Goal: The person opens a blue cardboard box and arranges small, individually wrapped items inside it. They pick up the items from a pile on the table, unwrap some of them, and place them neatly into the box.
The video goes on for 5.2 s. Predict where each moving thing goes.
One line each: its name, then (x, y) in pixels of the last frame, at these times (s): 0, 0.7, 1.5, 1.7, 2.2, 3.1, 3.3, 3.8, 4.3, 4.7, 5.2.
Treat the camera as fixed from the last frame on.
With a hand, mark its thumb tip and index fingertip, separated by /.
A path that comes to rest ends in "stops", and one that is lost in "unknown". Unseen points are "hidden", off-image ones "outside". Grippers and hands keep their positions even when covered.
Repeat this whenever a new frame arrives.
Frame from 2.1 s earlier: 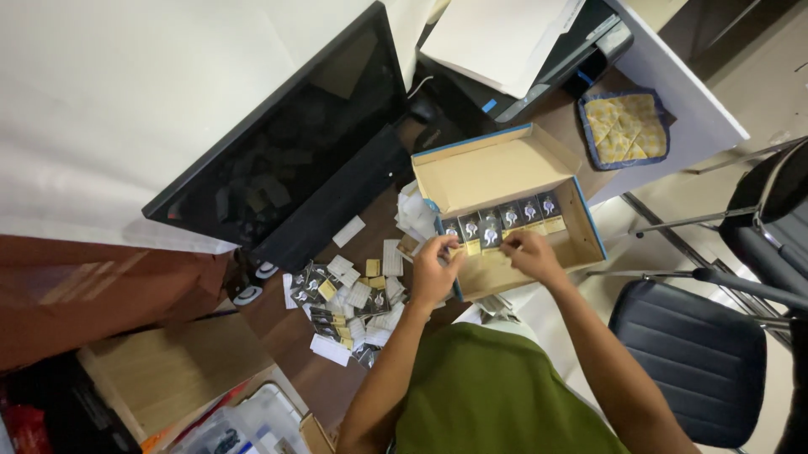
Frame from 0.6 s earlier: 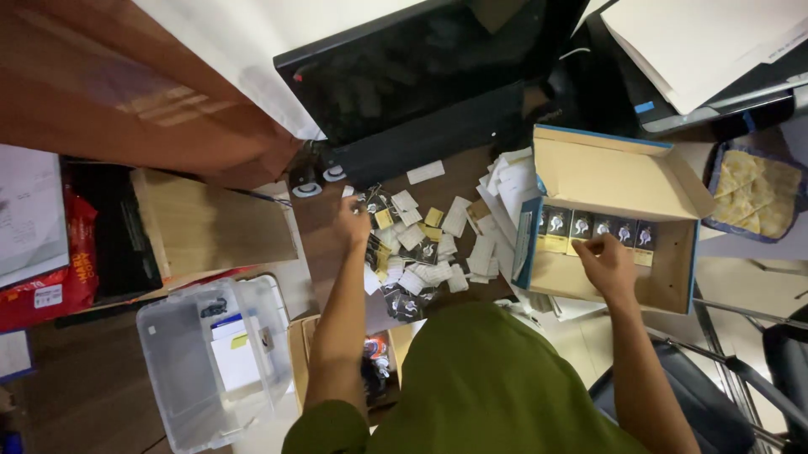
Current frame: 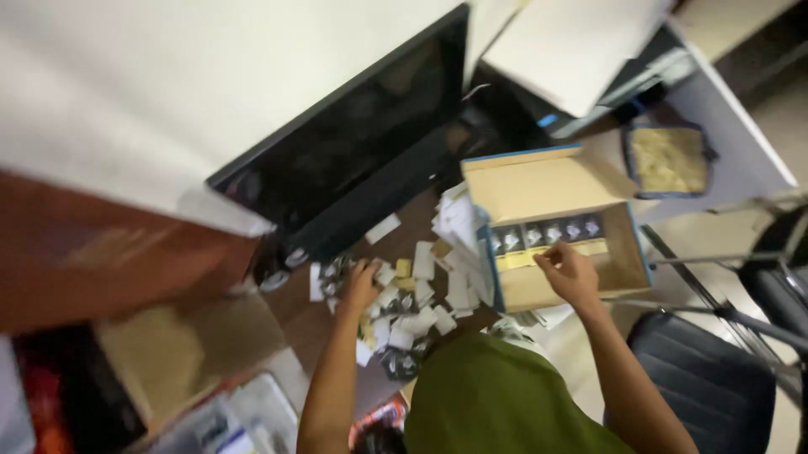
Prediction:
black and yellow packet: hidden (376, 265) (520, 283) (546, 252) (521, 247) (526, 248) (529, 245) stops
left hand: (381, 285)/(378, 263) (380, 320)/(366, 264) (550, 306)/(529, 254) (555, 297)/(536, 246) (509, 264)/(504, 255) (512, 261)/(506, 257) (523, 262)/(516, 254) (439, 283)/(433, 275) (424, 273)/(416, 260) (403, 257)/(404, 263) (417, 270)/(411, 256)
right hand: (537, 256)/(549, 256) (536, 259)/(549, 256) (526, 294)/(521, 298) (556, 264)/(556, 271) (534, 247)/(537, 245) (537, 248)/(542, 241) (534, 249)/(546, 245) (539, 248)/(554, 241) (558, 260)/(573, 256) (553, 263)/(566, 257) (526, 261)/(539, 252)

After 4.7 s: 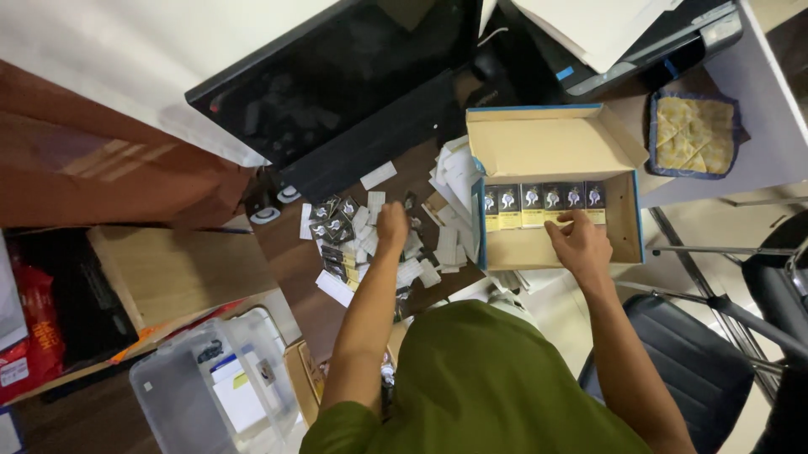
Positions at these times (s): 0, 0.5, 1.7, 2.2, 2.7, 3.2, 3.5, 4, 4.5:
black and yellow packet: (408, 206) (416, 201) (521, 213) (541, 210) (570, 211) (552, 195) (556, 196) (548, 198) (548, 198)
left hand: (400, 204)/(401, 210) (408, 215)/(404, 201) (523, 224)/(522, 217) (546, 223)/(543, 216) (575, 217)/(568, 213) (579, 218)/(574, 182) (579, 217)/(589, 191) (632, 228)/(620, 194) (436, 227)/(433, 221)
right hand: (547, 224)/(563, 220) (518, 217)/(534, 210) (567, 204)/(573, 201) (564, 207)/(568, 212) (610, 212)/(614, 210) (666, 218)/(666, 220) (674, 215)/(675, 212) (667, 197)/(668, 194) (614, 194)/(617, 191)

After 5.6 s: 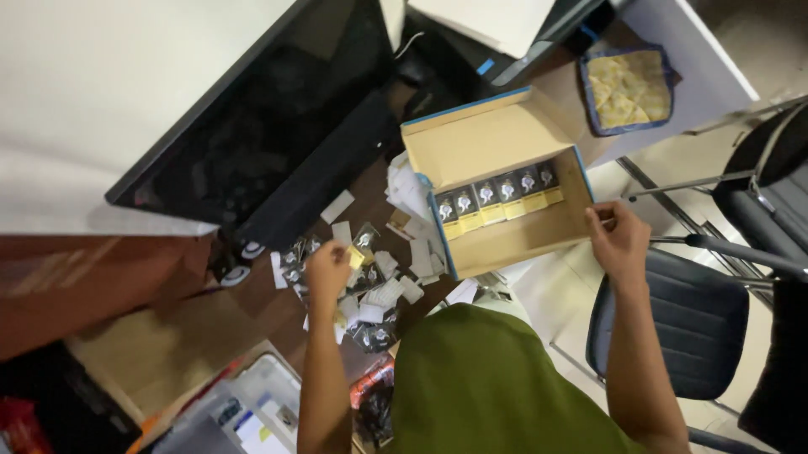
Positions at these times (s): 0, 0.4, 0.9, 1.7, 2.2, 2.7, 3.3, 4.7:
black and yellow packet: (362, 245) (481, 226) (521, 190) (515, 187) (519, 186) (512, 193) stops
left hand: (349, 254)/(347, 249) (471, 238)/(478, 221) (552, 205)/(549, 191) (537, 207)/(539, 197) (544, 210)/(545, 189) (549, 243)/(535, 213) (356, 282)/(353, 267) (390, 277)/(384, 278)
right hand: (588, 212)/(596, 210) (588, 192)/(595, 189) (579, 200)/(588, 192) (578, 204)/(588, 191) (576, 205)/(585, 192) (574, 199)/(576, 196) (566, 216)/(584, 199) (411, 280)/(414, 260)

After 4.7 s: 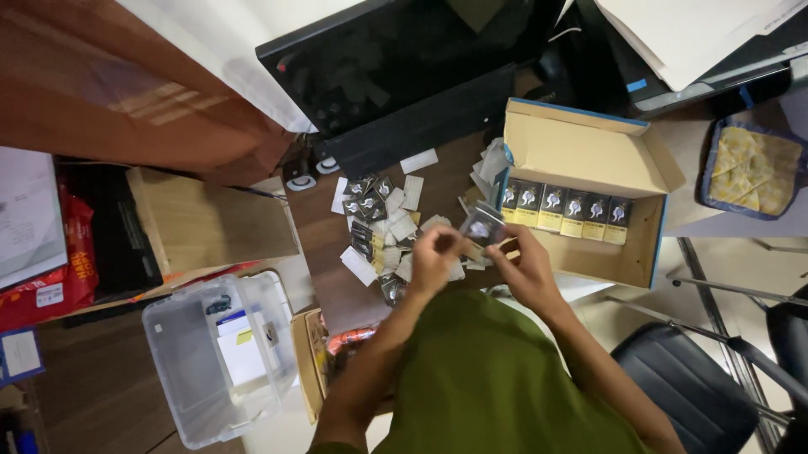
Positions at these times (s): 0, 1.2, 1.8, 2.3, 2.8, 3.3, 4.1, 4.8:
black and yellow packet: (481, 230) (523, 208) (518, 202) stops
black and yellow packet: hidden (485, 244) (487, 244) (489, 239) (518, 234) (540, 205) (533, 202) (533, 202)
left hand: (466, 240)/(458, 239) (486, 247)/(490, 241) (487, 246)/(487, 245) (490, 241)/(490, 236) (519, 238)/(516, 229) (506, 232)/(508, 223) (369, 228)/(373, 212) (371, 243)/(378, 237)
right hand: (491, 249)/(501, 233) (529, 207)/(540, 202) (515, 196)/(529, 193) (525, 204)/(538, 191) (524, 248)/(523, 246) (550, 215)/(554, 212) (541, 208)/(554, 204) (552, 219)/(566, 212)

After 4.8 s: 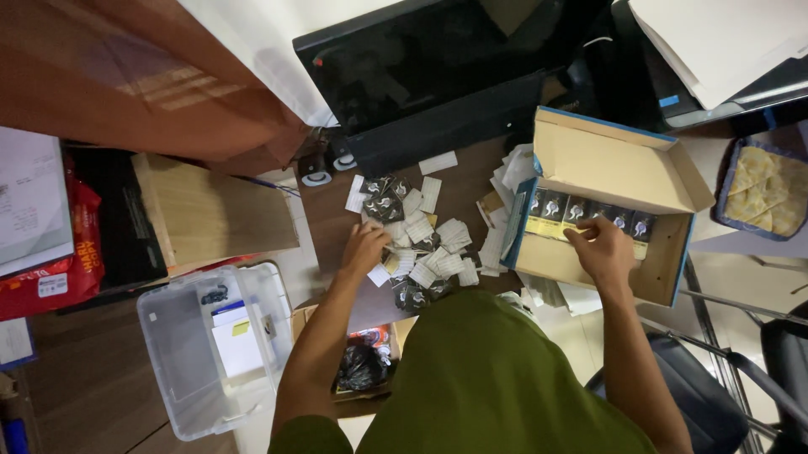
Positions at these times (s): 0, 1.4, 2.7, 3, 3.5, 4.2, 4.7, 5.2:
black and yellow packet: hidden hidden (553, 223) (569, 215) stops
black and yellow packet: hidden hidden (493, 237) (498, 237) (507, 235) (592, 223) (591, 219) (596, 219)
black and yellow packet: hidden hidden hidden hidden hidden (515, 249) (520, 248) (542, 245)
left hand: (381, 244)/(389, 238) (503, 269)/(503, 226) (497, 241)/(502, 218) (501, 244)/(503, 221) (511, 246)/(505, 219) (514, 259)/(525, 234) (518, 254)/(519, 229) (535, 253)/(528, 229)
right hand: (568, 232)/(582, 227) (512, 244)/(513, 223) (555, 233)/(564, 231) (549, 225)/(561, 223) (539, 239)/(543, 232) (575, 237)/(584, 233) (567, 230)/(582, 229) (543, 267)/(544, 273)

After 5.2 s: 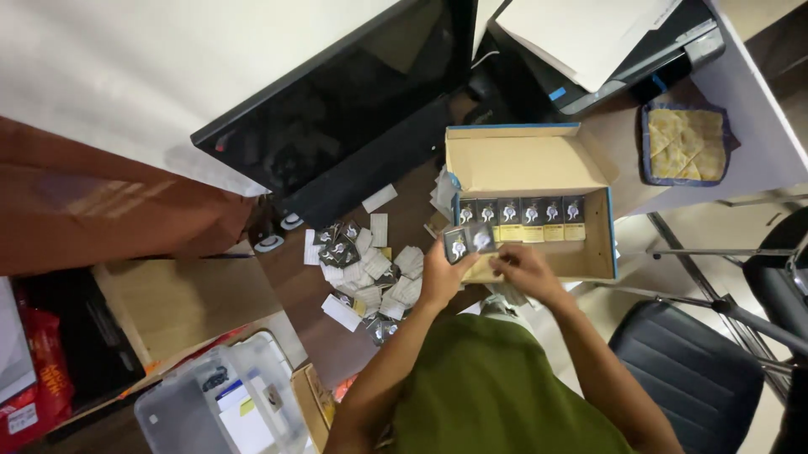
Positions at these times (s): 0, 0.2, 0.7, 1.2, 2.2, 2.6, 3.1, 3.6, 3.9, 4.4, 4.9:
blue cardboard box: (530, 202) (530, 202) (530, 202) (530, 202) (522, 186) stops
black and yellow packet: (482, 243) (530, 214) (551, 201) (552, 201) (552, 201) (552, 201) (552, 201) (552, 201) hidden hidden hidden
black and yellow packet: (456, 248) (445, 246) (470, 260) (493, 254) (575, 194) (570, 191) (571, 199) stops
black and yellow packet: hidden hidden hidden (473, 253) hidden hidden (538, 222) (571, 225) (570, 199) (565, 192) (557, 190)
left hand: (475, 254)/(463, 233) (462, 251)/(458, 240) (479, 263)/(479, 246) (495, 261)/(487, 241) (527, 222)/(534, 210) (525, 226)/(532, 216) (529, 225)/(539, 214) (561, 230)/(557, 217) (576, 214)/(568, 182) (577, 210)/(580, 174) (567, 209)/(574, 198)
right hand: (494, 263)/(497, 268) (534, 235)/(538, 237) (535, 221)/(547, 215) (527, 243)/(531, 240) (563, 209)/(570, 202) (548, 207)/(558, 202) (558, 226)/(572, 218) (596, 217)/(600, 216) (628, 214)/(632, 216) (649, 218)/(653, 219) (664, 197)/(669, 196)

